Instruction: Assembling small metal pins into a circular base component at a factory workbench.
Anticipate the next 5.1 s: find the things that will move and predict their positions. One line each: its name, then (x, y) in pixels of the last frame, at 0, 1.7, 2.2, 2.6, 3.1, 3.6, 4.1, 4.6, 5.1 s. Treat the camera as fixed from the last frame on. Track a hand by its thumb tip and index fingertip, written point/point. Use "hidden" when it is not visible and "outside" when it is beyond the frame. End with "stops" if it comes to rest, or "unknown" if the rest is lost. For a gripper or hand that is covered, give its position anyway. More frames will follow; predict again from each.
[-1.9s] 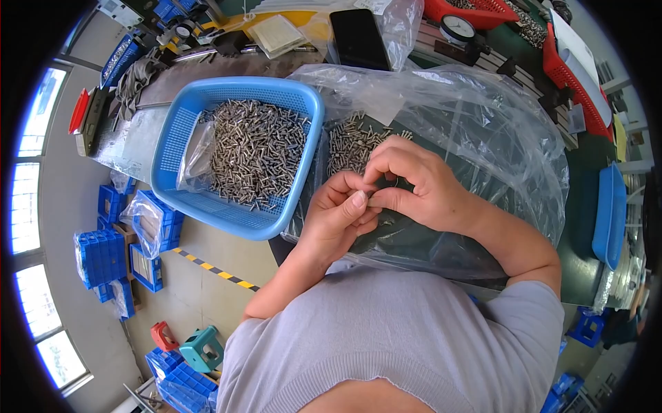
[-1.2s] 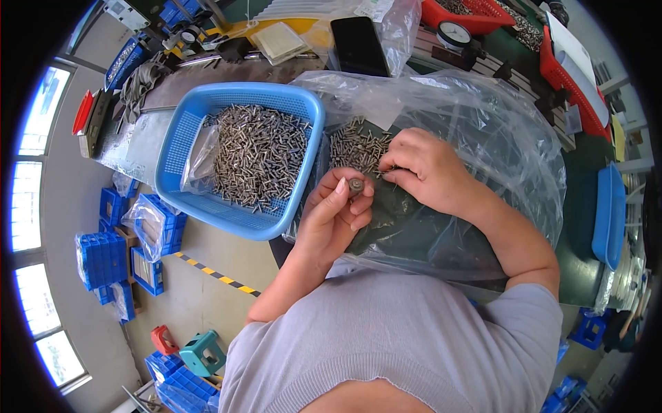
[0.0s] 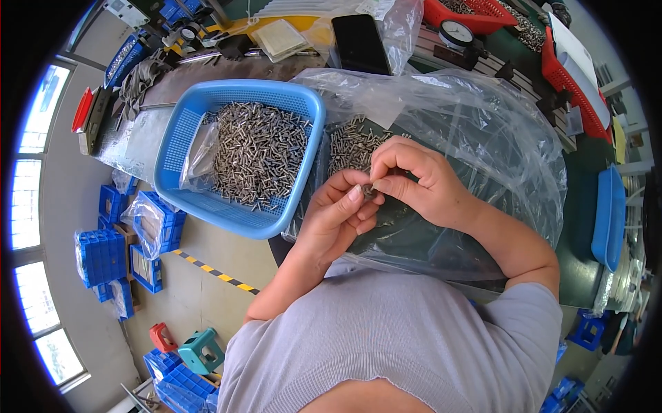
left hand: (355, 187)/(367, 180) (341, 179)/(356, 175) (350, 185)/(363, 180) (355, 188)/(366, 184) (358, 189)/(371, 188) (344, 180)/(360, 178) (347, 181)/(361, 178) (357, 187)/(367, 183) (357, 191)/(370, 188)
right hand: (380, 183)/(385, 179) (389, 181)/(386, 172) (382, 186)/(383, 180) (379, 194)/(378, 186) (377, 196)/(375, 186) (397, 169)/(394, 160) (394, 177)/(396, 169) (385, 189)/(391, 185) (379, 201)/(379, 185)

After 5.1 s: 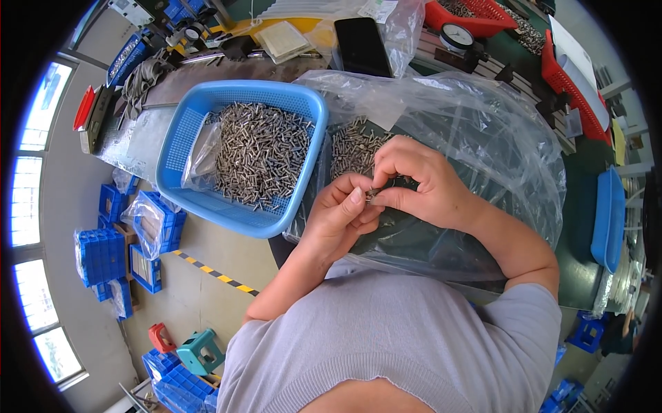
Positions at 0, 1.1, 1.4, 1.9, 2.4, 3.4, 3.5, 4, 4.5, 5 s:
circular metal base: (370, 195) (361, 193) (368, 196) (366, 202) (355, 185) (368, 194) (368, 194) (366, 192) (351, 187) (359, 193)
left hand: (358, 191)/(372, 188) (348, 187)/(360, 182) (355, 189)/(365, 187) (358, 192)/(368, 195) (340, 180)/(358, 175) (354, 191)/(364, 184) (356, 190)/(365, 185) (351, 184)/(367, 185) (335, 180)/(354, 176) (346, 187)/(358, 180)
right hand: (380, 201)/(381, 185) (386, 180)/(390, 177) (380, 194)/(385, 190) (374, 203)/(377, 189) (387, 172)/(386, 162) (377, 190)/(379, 186) (377, 193)/(379, 187) (376, 193)/(373, 179) (382, 178)/(378, 170) (384, 180)/(389, 177)

